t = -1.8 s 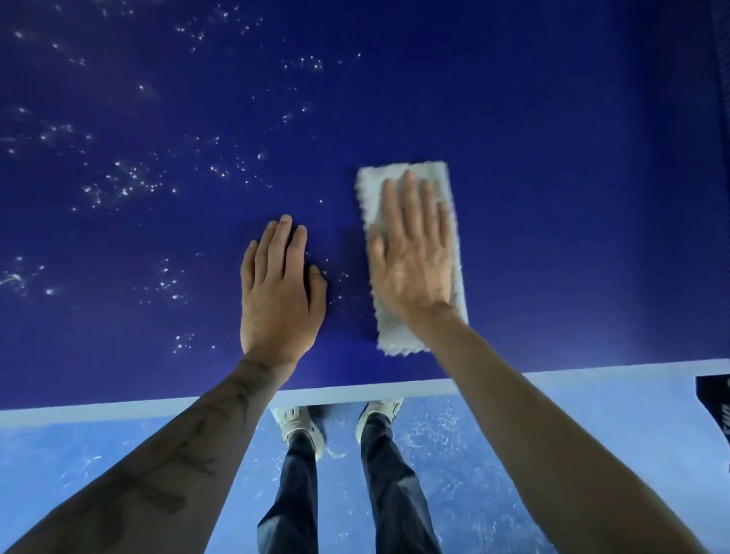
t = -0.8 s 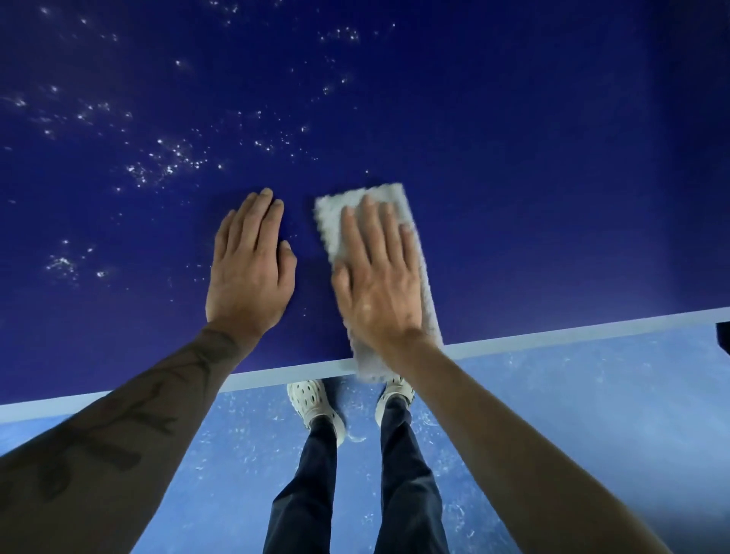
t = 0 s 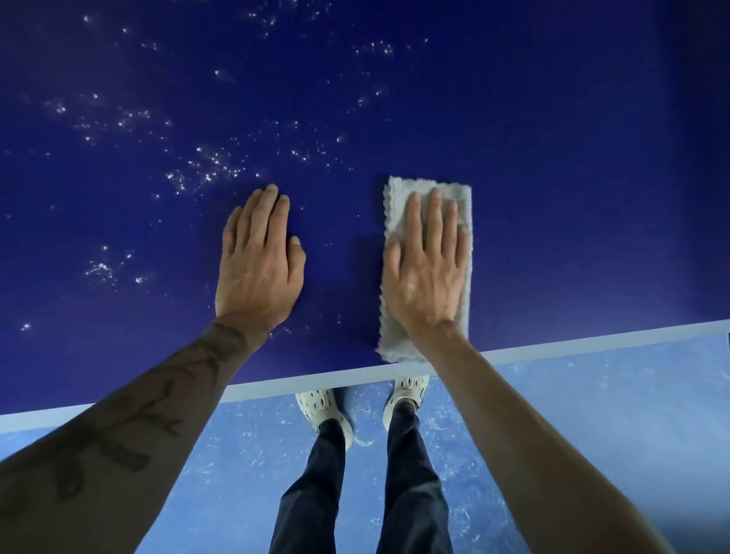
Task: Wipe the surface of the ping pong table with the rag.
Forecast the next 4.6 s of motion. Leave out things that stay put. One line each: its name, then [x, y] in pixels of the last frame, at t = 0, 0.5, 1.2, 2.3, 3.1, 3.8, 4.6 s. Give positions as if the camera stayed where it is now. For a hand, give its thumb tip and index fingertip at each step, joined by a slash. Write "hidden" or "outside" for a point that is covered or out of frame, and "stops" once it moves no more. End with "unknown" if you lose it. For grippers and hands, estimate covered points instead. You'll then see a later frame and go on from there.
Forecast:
folded white cleaning rag: [427, 270] [424, 230] [376, 268] [441, 128] [365, 115] [420, 27] [404, 39]
left hand: [285, 234]/[273, 197] [280, 235]/[273, 196] [280, 234]/[273, 197] [282, 111]/[264, 79] [282, 114]/[261, 80] [280, 110]/[262, 80] [263, 63]/[239, 36]
right hand: [399, 236]/[425, 193] [403, 195]/[431, 155] [342, 244]/[346, 197] [414, 94]/[430, 54] [326, 97]/[325, 52] outside [370, 7]/outside

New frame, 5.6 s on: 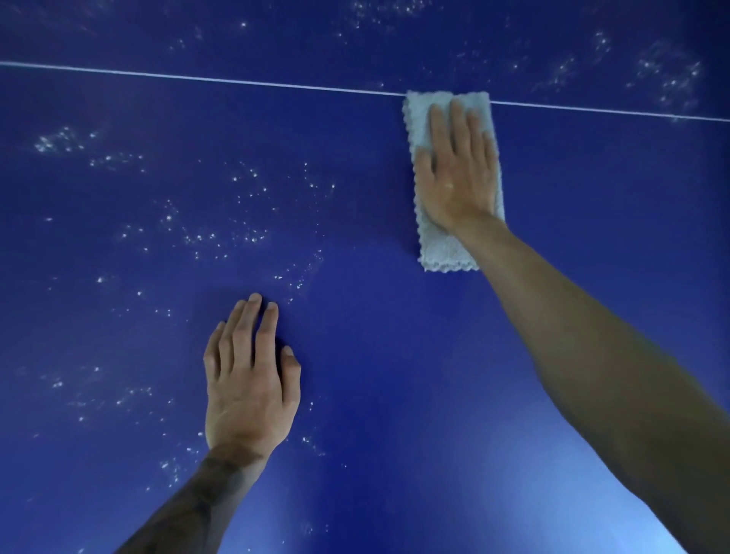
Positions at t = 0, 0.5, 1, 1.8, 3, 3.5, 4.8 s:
folded white cleaning rag: [455, 180] [409, 213] [399, 224] [303, 231] [243, 214] [249, 279] [278, 326]
left hand: [275, 345]/[259, 307] [275, 343]/[260, 305] [262, 345]/[252, 305] [192, 338]/[178, 295] [193, 338]/[178, 295] [192, 338]/[177, 295] [163, 413]/[149, 368]
right hand: [423, 148]/[442, 104] [377, 184]/[391, 137] [370, 190]/[393, 146] [261, 203]/[272, 154] [196, 198]/[199, 146] [204, 260]/[207, 207] [238, 291]/[260, 239]

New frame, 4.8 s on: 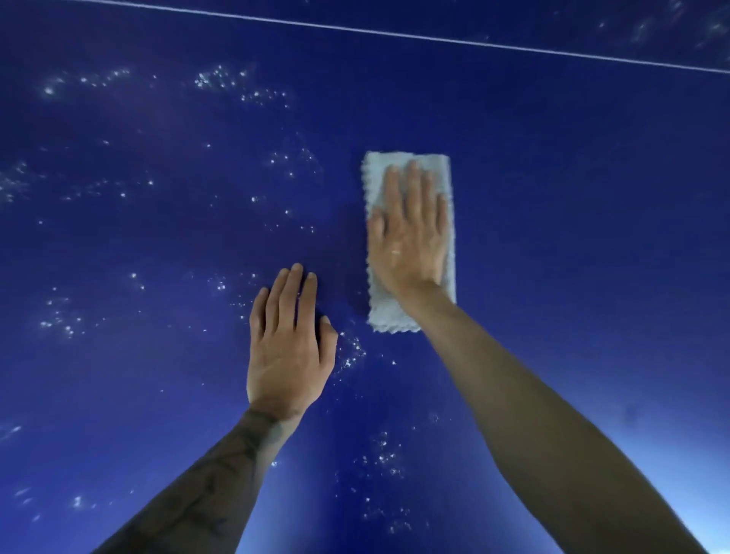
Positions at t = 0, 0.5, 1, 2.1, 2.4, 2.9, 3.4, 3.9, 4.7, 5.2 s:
folded white cleaning rag: [411, 241] [416, 270] [411, 289] [391, 385] [439, 325] [432, 340] [432, 366] [416, 394] [452, 468] [435, 513]
left hand: [314, 313]/[300, 275] [314, 316]/[298, 277] [312, 315]/[300, 275] [294, 410]/[275, 368] [294, 408]/[278, 366] [292, 407]/[276, 365] [293, 407]/[275, 364] [290, 410]/[276, 368] [281, 488]/[280, 437] [276, 490]/[276, 440]
right hand: [381, 208]/[398, 163] [389, 237]/[406, 193] [382, 256]/[400, 211] [349, 367]/[345, 315] [406, 295]/[424, 250] [402, 310]/[421, 263] [401, 334]/[422, 289] [382, 364]/[402, 316] [419, 439]/[428, 387] [403, 481]/[416, 429]

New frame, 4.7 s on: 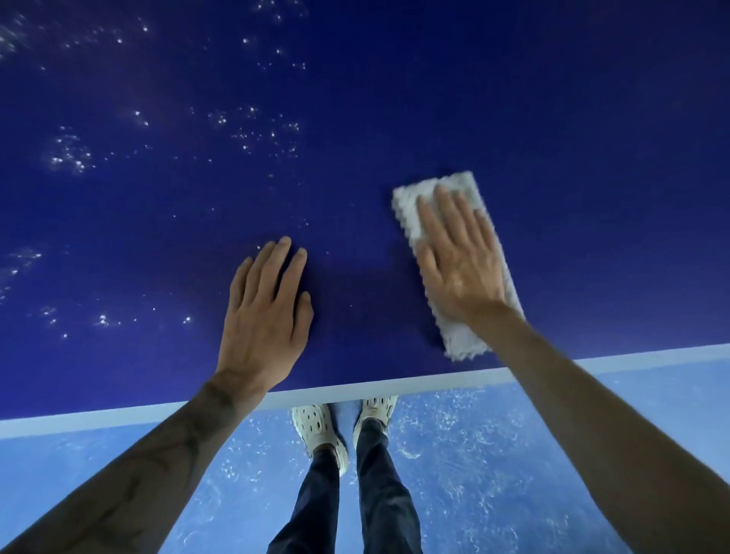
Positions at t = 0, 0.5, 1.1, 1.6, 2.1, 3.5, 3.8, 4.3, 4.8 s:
folded white cleaning rag: [459, 265] [447, 305] [418, 289] [361, 280] [289, 290] [306, 211] [242, 229] [247, 186] [234, 140]
left hand: [297, 288]/[291, 249] [293, 295]/[288, 257] [291, 294]/[288, 257] [155, 260]/[151, 227] [145, 256]/[147, 220] [137, 248]/[143, 215] [130, 180]/[123, 146] [143, 143]/[133, 108] [141, 140]/[134, 108]
right hand: [424, 239]/[428, 193] [413, 279]/[421, 232] [387, 256]/[407, 213] [332, 244]/[355, 200] [264, 251]/[296, 210] [278, 175]/[305, 133] [205, 204]/[214, 157] [208, 168]/[210, 122] [194, 121]/[196, 77]

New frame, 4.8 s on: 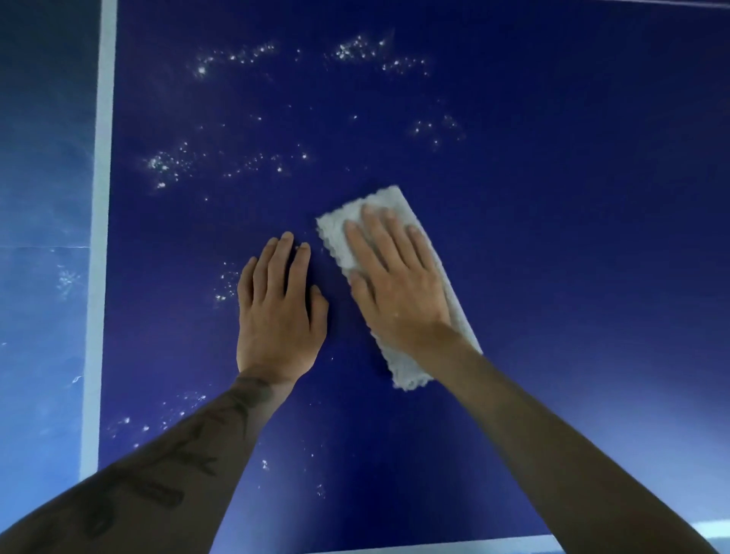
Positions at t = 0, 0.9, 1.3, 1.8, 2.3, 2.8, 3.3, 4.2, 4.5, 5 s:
folded white cleaning rag: [398, 287] [394, 203] [428, 146] [429, 120] [396, 96] [356, 100] [338, 105] [343, 82] [321, 119] [351, 145]
left hand: [307, 285]/[294, 244] [306, 282]/[294, 246] [307, 284]/[294, 246] [307, 284]/[294, 247] [309, 284]/[296, 248] [307, 287]/[295, 249] [307, 285]/[296, 249] [222, 246]/[206, 208] stops
right hand: [360, 266]/[361, 218] [360, 174]/[369, 125] [399, 111]/[422, 68] [397, 85]/[417, 43] [359, 62]/[372, 15] [315, 73]/[321, 25] [296, 77]/[302, 28] [308, 42]/outside [280, 92]/[280, 47] [313, 123]/[311, 73]

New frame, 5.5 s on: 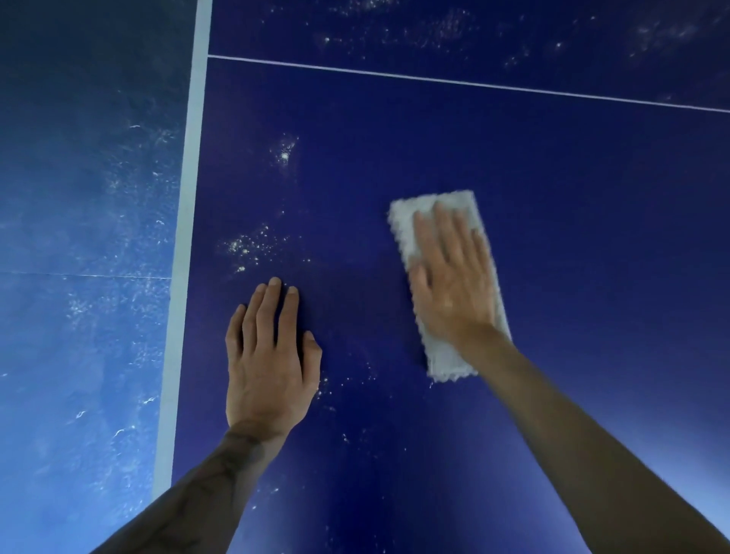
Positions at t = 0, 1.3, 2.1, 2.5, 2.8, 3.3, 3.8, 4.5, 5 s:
folded white cleaning rag: [451, 284] [378, 383] [399, 387] [423, 427] [392, 519] outside outside outside outside
left hand: [298, 330]/[280, 290] [274, 372]/[262, 329] [263, 438]/[253, 392] [262, 440]/[254, 392] [254, 478]/[249, 429] [253, 545]/[242, 492] [253, 551]/[243, 497] [250, 546]/[244, 499] [184, 534]/[204, 485]
right hand: [418, 258]/[425, 210] [341, 360]/[349, 307] [372, 351]/[397, 302] [398, 394]/[416, 342] [353, 492]/[354, 436] [345, 537]/[346, 477] [388, 550]/[393, 492] [371, 523]/[401, 473] [321, 547]/[374, 513]

